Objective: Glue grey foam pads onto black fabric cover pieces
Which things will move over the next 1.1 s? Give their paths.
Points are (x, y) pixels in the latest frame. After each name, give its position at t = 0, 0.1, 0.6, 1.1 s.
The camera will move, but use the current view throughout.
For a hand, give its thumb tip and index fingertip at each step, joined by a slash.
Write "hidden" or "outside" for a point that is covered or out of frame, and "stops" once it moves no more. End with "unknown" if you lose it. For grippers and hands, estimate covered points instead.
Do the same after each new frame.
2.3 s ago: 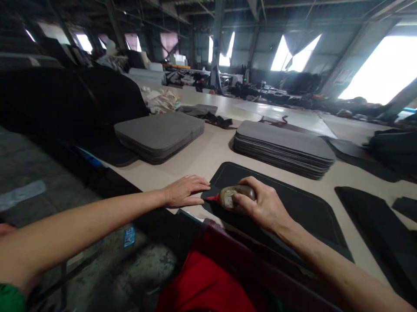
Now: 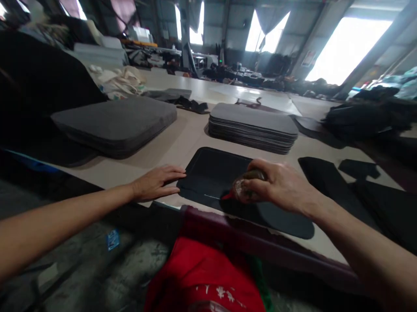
glue bottle with red nozzle: (246, 186) (254, 188) (305, 205) (362, 227)
right hand: (249, 180)/(249, 179) (257, 182)/(258, 182) (308, 198)/(306, 198) (368, 217)/(363, 217)

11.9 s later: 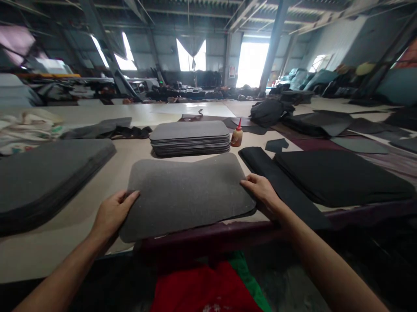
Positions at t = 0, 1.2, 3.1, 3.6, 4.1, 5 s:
grey foam pad: (189, 193) (192, 195) (204, 195) (204, 196) (203, 195) (196, 194)
left hand: (140, 193)/(137, 199) (144, 192)/(140, 196) (140, 201)/(140, 194) (138, 203)/(138, 194) (137, 205)/(146, 194) (178, 202)/(177, 192)

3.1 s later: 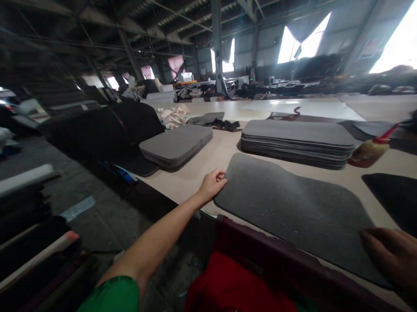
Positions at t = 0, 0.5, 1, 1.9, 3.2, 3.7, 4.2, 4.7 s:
grey foam pad: (290, 206) (289, 208) (289, 206) (279, 201) stops
left hand: (226, 181)/(226, 176) (224, 182)/(225, 175) (224, 184)/(232, 177) (258, 198)/(258, 189) stops

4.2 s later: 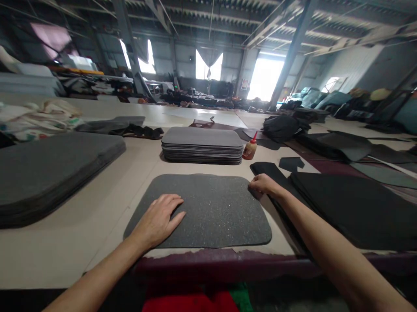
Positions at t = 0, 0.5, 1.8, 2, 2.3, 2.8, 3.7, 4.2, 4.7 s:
grey foam pad: (202, 208) (202, 208) (203, 210) (203, 210) (203, 210) (203, 210) (204, 219) (205, 228) (200, 90)
left hand: (183, 213)/(183, 203) (183, 213)/(183, 203) (184, 213)/(184, 203) (184, 213)/(183, 203) (182, 214)/(183, 204) (182, 212)/(178, 196) (143, 255)/(150, 221) (98, 271)/(137, 243) (122, 89)/(125, 97)
right hand: (249, 186)/(252, 189) (252, 187)/(253, 188) (219, 205)/(227, 189) (231, 219)/(241, 200) (239, 217)/(247, 198) (214, 187)/(224, 177) (247, 258)/(243, 221) (282, 253)/(261, 229) (253, 111)/(251, 117)

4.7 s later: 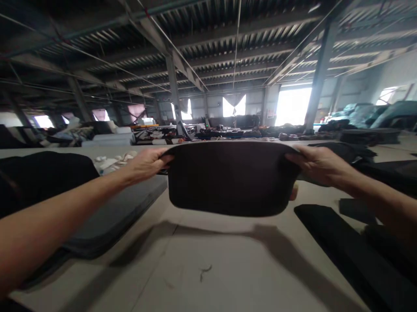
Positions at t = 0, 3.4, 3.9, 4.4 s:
grey foam pad: (231, 142) (238, 175) stops
black fabric cover piece: hidden outside (369, 238) (263, 278)
right hand: (287, 155)/(285, 158) outside (340, 267)/(311, 237) (281, 286)/(279, 266)

